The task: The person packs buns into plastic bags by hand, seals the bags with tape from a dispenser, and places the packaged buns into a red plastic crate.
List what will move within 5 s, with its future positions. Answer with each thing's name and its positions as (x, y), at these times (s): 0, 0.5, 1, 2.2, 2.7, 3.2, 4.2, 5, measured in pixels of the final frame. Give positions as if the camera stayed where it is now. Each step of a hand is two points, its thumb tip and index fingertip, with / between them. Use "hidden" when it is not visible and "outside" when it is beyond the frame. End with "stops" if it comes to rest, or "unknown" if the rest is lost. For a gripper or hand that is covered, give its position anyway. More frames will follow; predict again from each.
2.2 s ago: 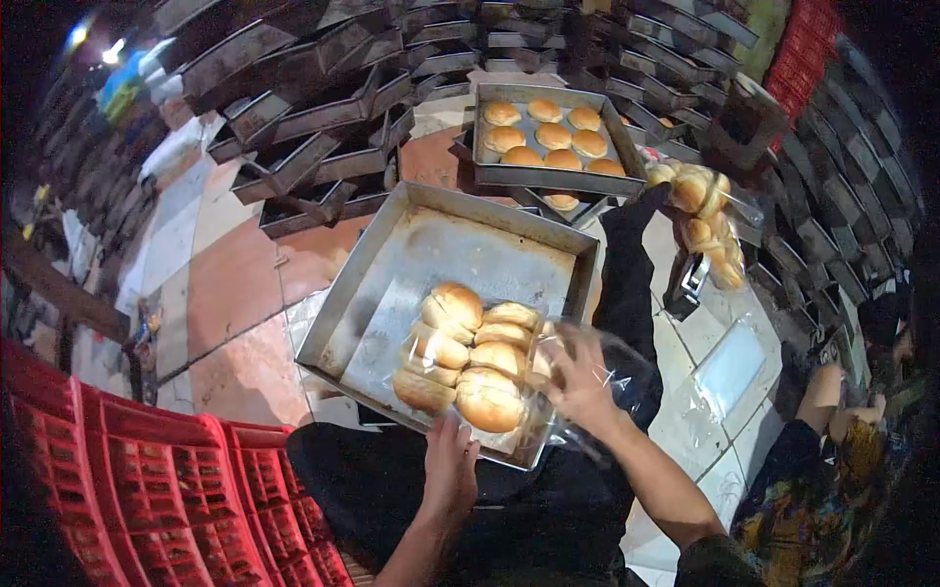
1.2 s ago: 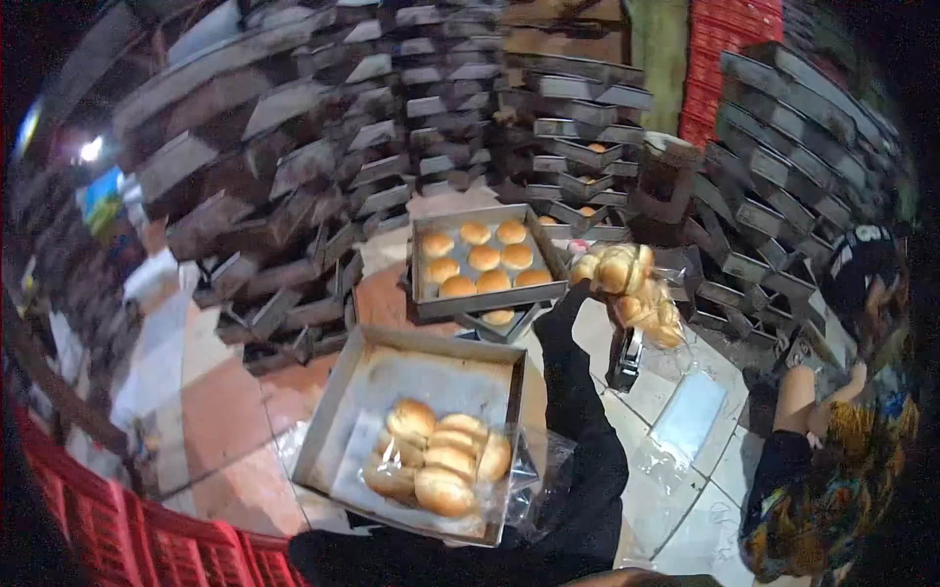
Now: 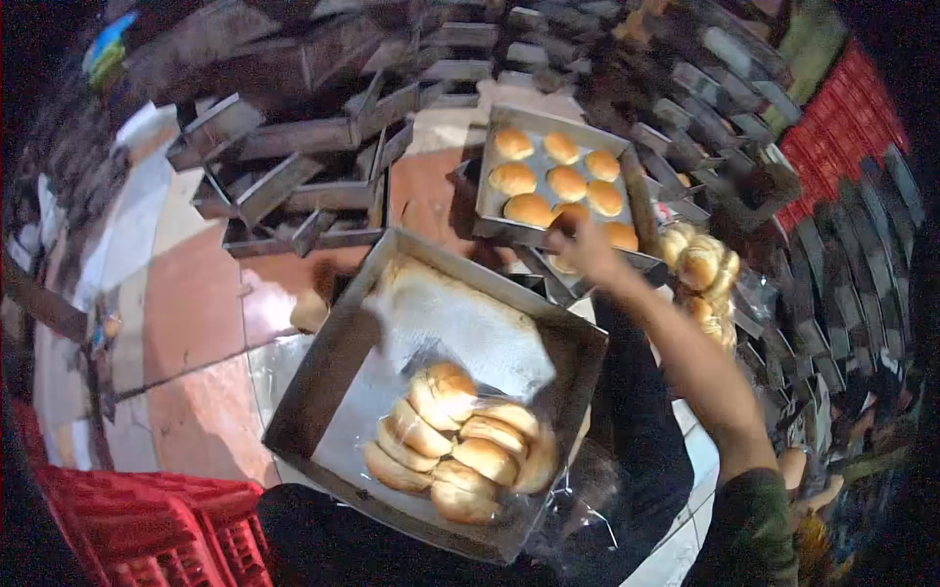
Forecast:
clear plastic bag of buns: (463, 445) (463, 445) (463, 445) (474, 451) (468, 437) (443, 431) (470, 494) (479, 460)
round golden bun: (570, 214) (571, 205) (708, 507) (502, 530) (502, 530) hidden hidden hidden
left hand: (383, 528)/(374, 509) outside outside outside outside/(527, 586) outside outside (344, 514)/(362, 500)
right hand: (546, 236)/(553, 228) (567, 208)/(568, 194) (711, 527)/(707, 478) (575, 552)/(580, 533) (631, 462)/(628, 460) (711, 501)/(716, 477) outside outside/(666, 570)

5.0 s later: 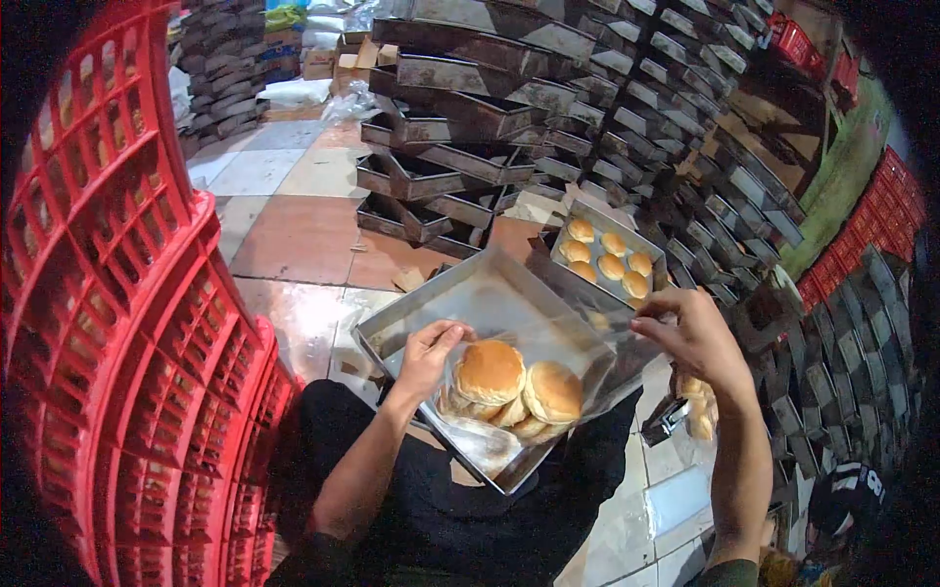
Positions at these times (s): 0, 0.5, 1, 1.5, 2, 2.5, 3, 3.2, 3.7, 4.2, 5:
clear plastic bag of buns: (517, 384) (524, 384) (530, 395) (524, 389) (520, 387) (530, 388) (535, 393) (532, 391) stops
left hand: (458, 325)/(468, 327) (490, 356)/(456, 319) (570, 381)/(560, 344) (565, 348)/(563, 357) (569, 348)/(560, 361) (601, 313)/(606, 278) (603, 305)/(608, 259) (613, 324)/(620, 270) (543, 348)/(549, 306) (545, 345)/(539, 338) (559, 332)/(553, 282)
right hand: (639, 318)/(644, 315) (625, 311)/(629, 303) (624, 303)/(631, 296) (683, 348)/(711, 327) (603, 349)/(592, 350) (596, 342)/(590, 342) (578, 369)/(567, 358) (560, 375)/(561, 368) (558, 378)/(552, 368) (585, 331)/(579, 324) (591, 339)/(597, 325)

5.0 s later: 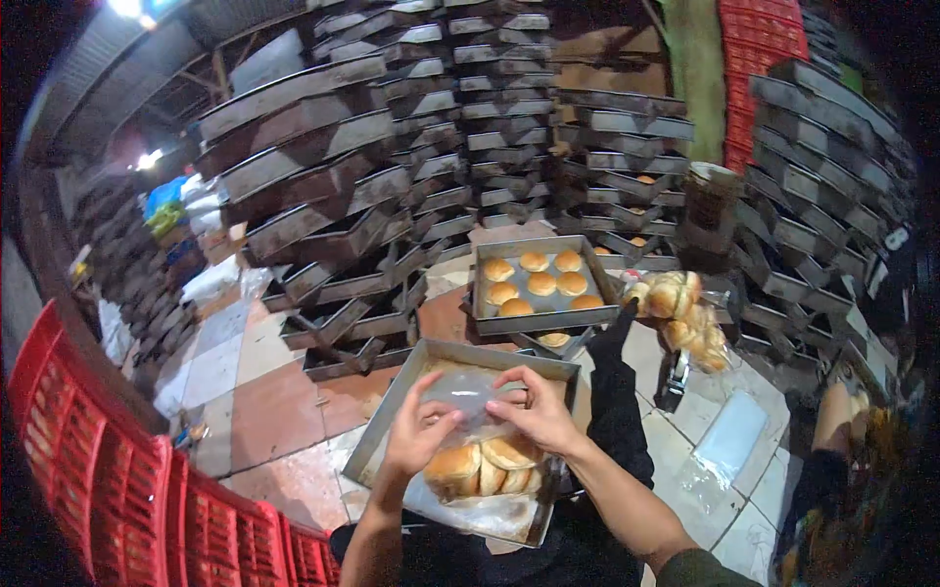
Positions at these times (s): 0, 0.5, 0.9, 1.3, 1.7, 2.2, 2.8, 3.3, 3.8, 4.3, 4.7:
clear plastic bag of buns: (482, 461) (491, 470) (500, 480) (493, 472) (467, 480) (467, 476) (467, 484) (479, 481) (478, 473) (481, 474) (485, 476)
left hand: (460, 412)/(437, 369) (449, 418)/(458, 414) (463, 445)/(461, 430) (466, 442)/(459, 428) (456, 424)/(455, 415) (469, 446)/(461, 431) (455, 429)/(456, 422) (466, 447)/(461, 434) (460, 432)/(463, 425) (470, 440)/(464, 430) (465, 435)/(465, 435)
right hand: (492, 401)/(494, 383) (490, 422)/(476, 402) (496, 444)/(490, 434) (495, 439)/(488, 434) (496, 456)/(479, 440) (492, 445)/(488, 436) (490, 450)/(480, 436) (497, 439)/(492, 435) (491, 434)/(487, 420) (495, 434)/(494, 426) (497, 426)/(495, 420)

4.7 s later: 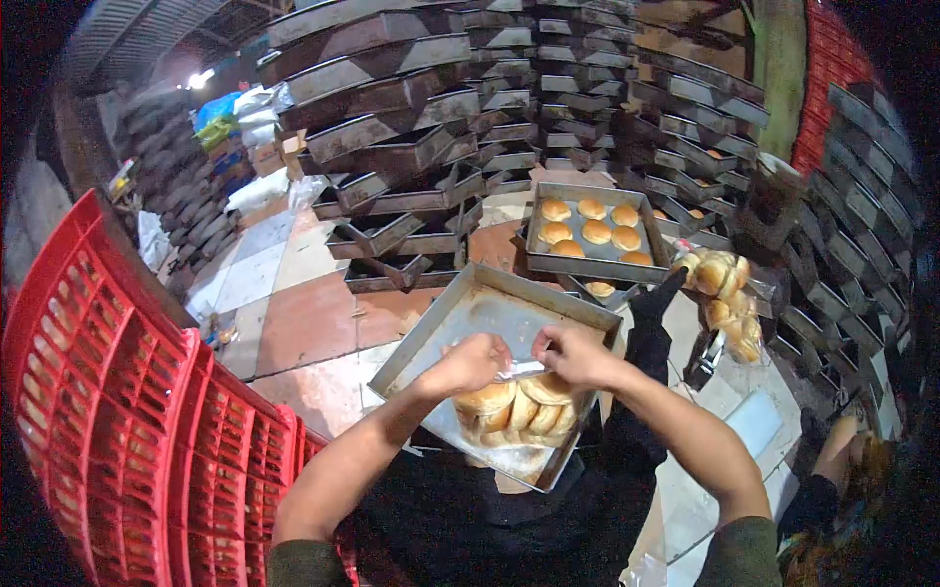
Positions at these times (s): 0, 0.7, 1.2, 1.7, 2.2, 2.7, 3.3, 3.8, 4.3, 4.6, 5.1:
clear plastic bag of buns: (517, 406) (541, 426) (518, 424) (507, 397) (512, 376) (524, 402) (542, 411) (542, 408) (546, 402) (535, 388) (524, 372)
left hand: (505, 360)/(505, 361) (519, 367)/(506, 371) (503, 365)/(489, 372) (497, 348)/(492, 337) (509, 410)/(501, 400) (526, 460)/(523, 445) (523, 455)/(520, 450) (520, 454)/(518, 449) (530, 446)/(525, 440) (526, 418)/(524, 413) (524, 379)/(515, 383)
right hand: (540, 356)/(538, 351) (532, 370)/(533, 360) (531, 381)/(533, 366) (522, 343)/(522, 334) (532, 406)/(539, 399) (539, 450)/(545, 443) (693, 364)/(692, 366) (711, 360)/(705, 366) (692, 382)/(688, 384) (679, 374)/(675, 375) (556, 384)/(564, 380)

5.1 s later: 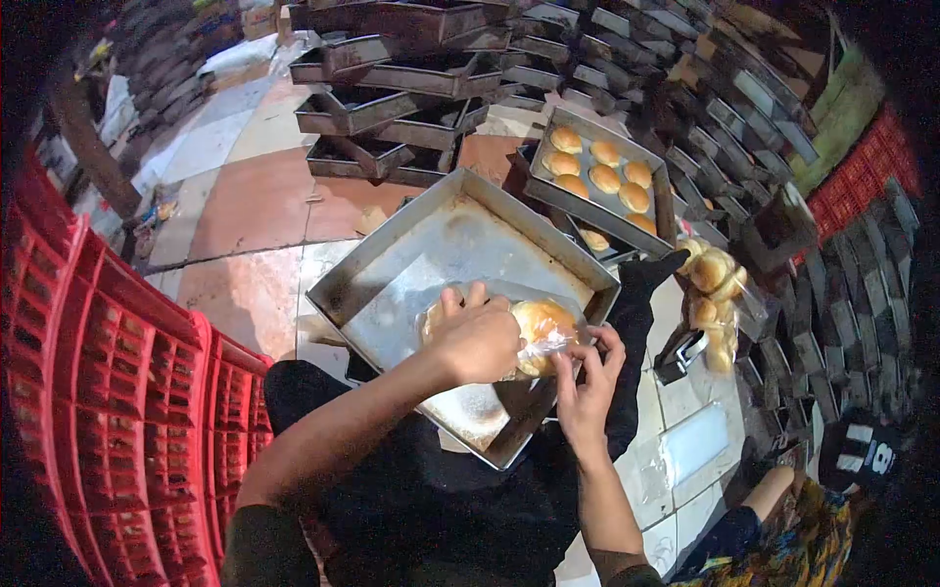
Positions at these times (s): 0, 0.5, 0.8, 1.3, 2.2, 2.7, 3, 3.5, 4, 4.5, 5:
clear plastic bag of buns: (517, 330) (519, 335) (520, 338) (503, 328) (502, 341) (514, 354) (501, 352) (517, 352) (535, 345) (511, 341) (514, 335)
left hand: (516, 341)/(499, 340) (521, 361)/(504, 360) (515, 349)/(499, 351) (510, 365)/(496, 346) (480, 349)/(468, 339) (453, 371)/(451, 360) (438, 373)/(437, 361) (463, 372)/(456, 365) (507, 344)/(483, 343) (483, 337)/(463, 336) (488, 357)/(471, 343)
right hand: (553, 357)/(565, 355) (553, 328)/(568, 345) (559, 363)/(600, 343) (529, 368)/(525, 347) (535, 359)/(543, 351) (702, 369)/(701, 369) (684, 360)/(677, 360) (669, 373)/(666, 373) (658, 365)/(654, 363) (526, 347)/(532, 346) (527, 326)/(559, 325)

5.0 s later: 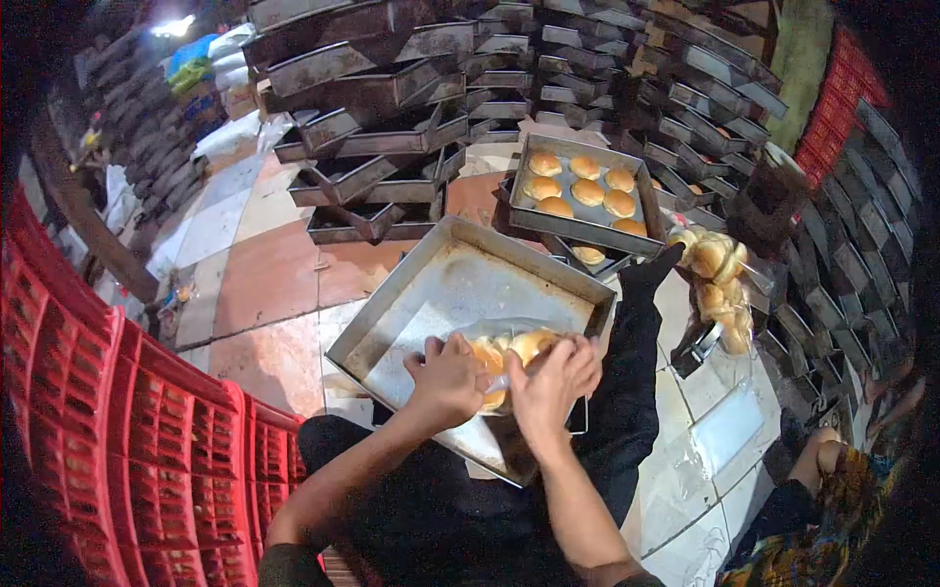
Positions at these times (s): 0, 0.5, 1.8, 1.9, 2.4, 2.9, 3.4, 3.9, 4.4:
clear plastic bag of buns: (507, 361) (517, 358) (527, 372) (532, 376) (518, 380) (528, 373) (498, 365) stops
left hand: (486, 385)/(470, 375) (483, 366)/(470, 371) (472, 393)/(470, 392) (480, 396)/(475, 399) (460, 398)/(457, 394) (473, 395)/(465, 394) (473, 368)/(461, 369) (476, 382)/(467, 383) (466, 362)/(456, 369)
right hand: (517, 350)/(546, 344) (564, 406)/(613, 374) (649, 344)/(661, 328) (695, 346)/(707, 342) (702, 349)/(697, 347) (675, 361)/(670, 362) (507, 404)/(512, 399) (484, 368)/(500, 371) (496, 379)/(543, 351)

